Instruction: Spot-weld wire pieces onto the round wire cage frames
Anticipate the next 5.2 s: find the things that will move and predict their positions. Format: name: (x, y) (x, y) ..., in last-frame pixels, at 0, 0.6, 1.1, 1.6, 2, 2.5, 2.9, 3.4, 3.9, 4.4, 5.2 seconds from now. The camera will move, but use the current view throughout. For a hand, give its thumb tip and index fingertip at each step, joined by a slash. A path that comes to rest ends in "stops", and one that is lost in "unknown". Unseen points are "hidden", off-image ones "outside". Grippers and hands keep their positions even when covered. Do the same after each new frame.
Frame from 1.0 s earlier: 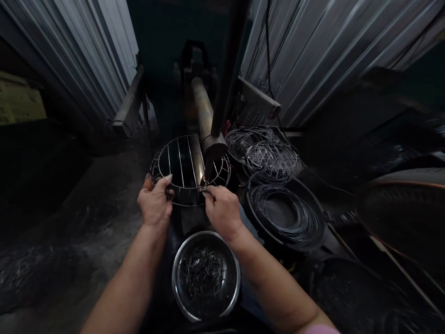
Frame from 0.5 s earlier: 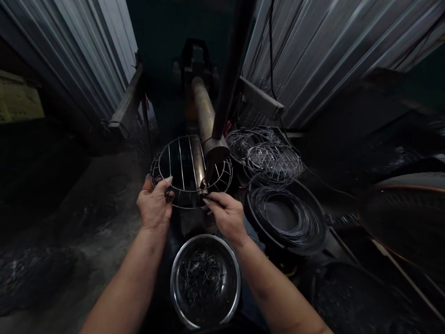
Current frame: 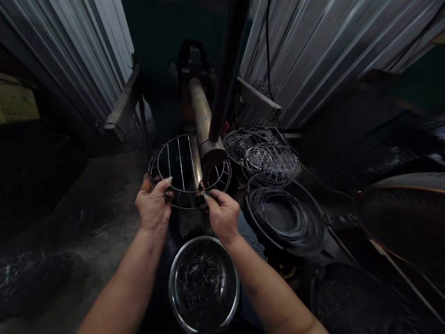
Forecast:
round wire cage frame: (190, 172) (189, 170) (190, 173) (190, 175) (203, 182) (205, 192) (198, 183) (194, 185) (194, 203) (200, 199) (205, 199)
right hand: (206, 195)/(203, 193) (205, 192)/(202, 191) (207, 200)/(203, 200) (209, 200)/(204, 197) (215, 207)/(205, 207) (236, 201)/(232, 194) (233, 195)/(230, 187) (228, 196)/(225, 190) (222, 216)/(218, 212) (217, 198)/(213, 195) (225, 194)/(222, 191)

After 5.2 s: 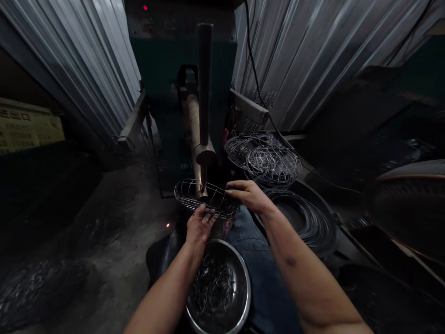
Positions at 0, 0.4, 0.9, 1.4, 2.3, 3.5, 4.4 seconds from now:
left hand: (204, 205)/(202, 207) (200, 201)/(201, 205) (210, 217)/(197, 202) (205, 212)/(194, 197) (206, 207)/(193, 195) (199, 205)/(185, 197) (207, 202)/(202, 193)
right hand: (223, 192)/(221, 191) (215, 188)/(214, 187) (238, 208)/(236, 203) (231, 216)/(228, 212) (230, 201)/(228, 196) (224, 193)/(222, 192) (221, 194)/(221, 193)

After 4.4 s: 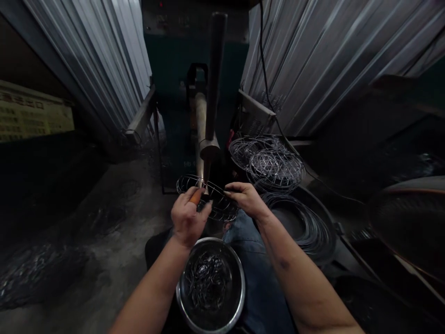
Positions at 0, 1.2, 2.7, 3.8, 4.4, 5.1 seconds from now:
left hand: (208, 200)/(204, 191) (210, 195)/(211, 191) (212, 206)/(200, 195) (207, 203)/(200, 201) stops
right hand: (222, 192)/(222, 192) (221, 193)/(223, 193) (232, 205)/(230, 201) (220, 187)/(219, 187) (232, 195)/(229, 193) (221, 185)/(221, 186)

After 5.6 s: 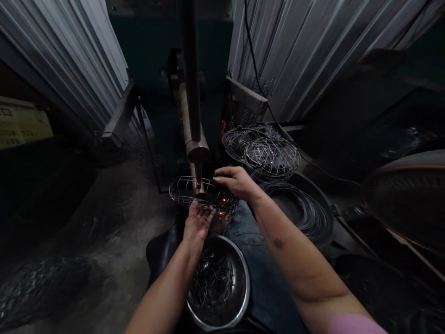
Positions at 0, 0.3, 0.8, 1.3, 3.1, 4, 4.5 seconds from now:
left hand: (196, 201)/(199, 205) (194, 203)/(203, 206) (194, 204)/(196, 207) (213, 210)/(197, 194) (205, 202)/(189, 192) (202, 201)/(191, 196) (200, 201)/(193, 201)
right hand: (216, 181)/(214, 179) (226, 193)/(224, 191) (225, 188)/(222, 186) (224, 194)/(224, 191) (216, 185)/(216, 187) (221, 188)/(220, 186) (219, 183)/(218, 183)

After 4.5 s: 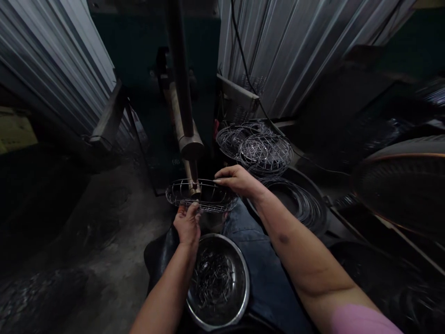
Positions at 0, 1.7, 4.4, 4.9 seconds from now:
round wire cage frame: (201, 196) (175, 218) outside outside
left hand: (197, 202)/(189, 202) (147, 258)/(137, 248) unknown
right hand: (215, 182)/(213, 182) (177, 285)/(189, 257) unknown

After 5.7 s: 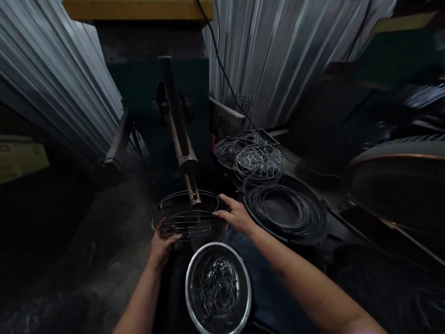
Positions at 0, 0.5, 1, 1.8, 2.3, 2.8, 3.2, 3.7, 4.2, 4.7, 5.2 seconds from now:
round wire cage frame: (189, 215) (191, 214) (184, 218) (190, 196) (189, 201) (187, 200) (188, 198) (179, 195) (180, 193) (181, 188) (182, 187)
short wire piece: hidden hidden hidden hidden hidden (227, 244) (224, 219) (201, 208) (200, 208) (199, 202) (198, 200)
left hand: (181, 235)/(168, 219) (168, 220)/(166, 223) (160, 231)/(153, 220) (169, 211)/(158, 207) (170, 215)/(157, 212) (170, 213)/(158, 212) (170, 212)/(158, 210) (164, 210)/(151, 206) (162, 201)/(151, 197) (161, 196)/(151, 192) (162, 194)/(151, 190)
right hand: (215, 212)/(216, 196) (217, 194)/(218, 198) (218, 198)/(220, 201) (225, 215)/(222, 212) (214, 295)/(209, 290) (226, 249)/(224, 246) (225, 225)/(224, 227) (203, 211)/(199, 213) (200, 212)/(198, 210) (200, 206)/(199, 204) (199, 203)/(197, 201)

